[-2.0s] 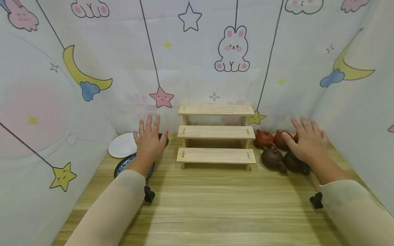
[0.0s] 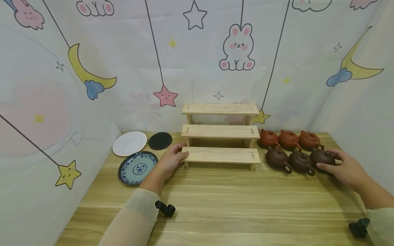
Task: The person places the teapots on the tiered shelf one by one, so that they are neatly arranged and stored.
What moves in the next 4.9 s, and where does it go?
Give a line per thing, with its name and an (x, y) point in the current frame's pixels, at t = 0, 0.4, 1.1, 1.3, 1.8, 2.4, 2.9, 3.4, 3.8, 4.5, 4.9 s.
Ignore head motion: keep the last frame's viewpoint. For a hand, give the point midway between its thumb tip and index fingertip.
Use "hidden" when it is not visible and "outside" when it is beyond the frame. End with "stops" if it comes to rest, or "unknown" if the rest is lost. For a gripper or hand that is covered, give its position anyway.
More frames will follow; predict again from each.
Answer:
dark brown clay teapot: (322, 159) (324, 156) (271, 137) (250, 133) (218, 112) (205, 102) stops
right hand: (316, 154) (319, 151) (267, 133) (246, 130) (213, 108) (200, 99) (199, 98) (210, 104) (238, 119) (283, 136) (298, 141)

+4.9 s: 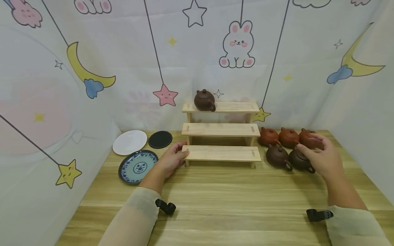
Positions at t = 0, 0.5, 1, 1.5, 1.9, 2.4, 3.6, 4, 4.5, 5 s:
dark brown clay teapot: (299, 159) (299, 159) (301, 158) (302, 156) (299, 146) (270, 132) (233, 100) stops
right hand: (298, 138) (295, 150) (293, 154) (294, 151) (290, 141) (262, 127) (227, 97) (227, 97) (232, 98) (244, 108)

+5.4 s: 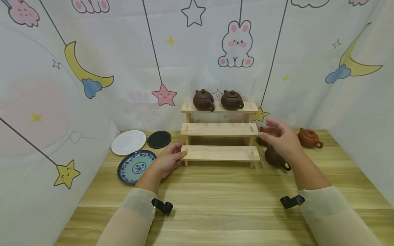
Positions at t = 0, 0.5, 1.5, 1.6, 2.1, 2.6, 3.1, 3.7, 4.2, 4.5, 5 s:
dark brown clay teapot: (275, 157) (275, 157) (276, 156) (276, 156) (276, 155) (271, 146) (234, 144) (206, 128) (201, 124) stops
right hand: (257, 125) (271, 137) (270, 150) (270, 151) (270, 150) (265, 141) (229, 139) (201, 124) (197, 120) (196, 119) (207, 123)

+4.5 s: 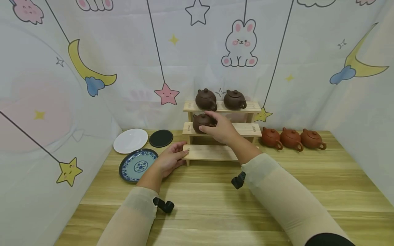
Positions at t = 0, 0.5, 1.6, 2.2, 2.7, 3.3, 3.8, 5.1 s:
red clay teapot: (311, 139) (311, 139) (311, 139) (311, 139) (311, 139) (315, 139) (315, 137) (242, 129)
right hand: (199, 119) (209, 122) (295, 135) (312, 133) (307, 134) (311, 135) (311, 134) (238, 127)

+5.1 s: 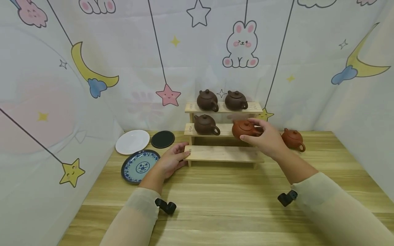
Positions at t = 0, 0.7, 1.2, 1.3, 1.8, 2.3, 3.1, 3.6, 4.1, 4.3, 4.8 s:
red clay teapot: (244, 130) (235, 124) stops
red clay teapot: (292, 139) (292, 139) (292, 139) (292, 139) (292, 139) (292, 139) (292, 138) (293, 139) (295, 138) (293, 141) (268, 152)
right hand: (240, 127) (231, 122) (234, 121) (238, 121) (272, 128) (293, 132) (287, 134) (289, 133) (289, 133) (285, 137) (262, 147)

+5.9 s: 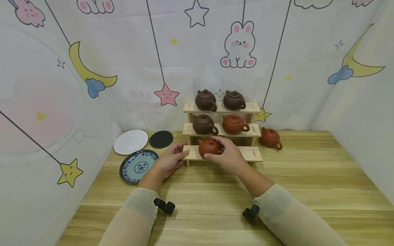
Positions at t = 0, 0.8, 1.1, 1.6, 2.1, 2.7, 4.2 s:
red clay teapot: (270, 137) (270, 137) (270, 137) (270, 137) (270, 137) (270, 137) (278, 142)
right hand: (204, 145) (205, 145) (220, 146) (254, 140) (270, 134) (265, 133) (272, 138)

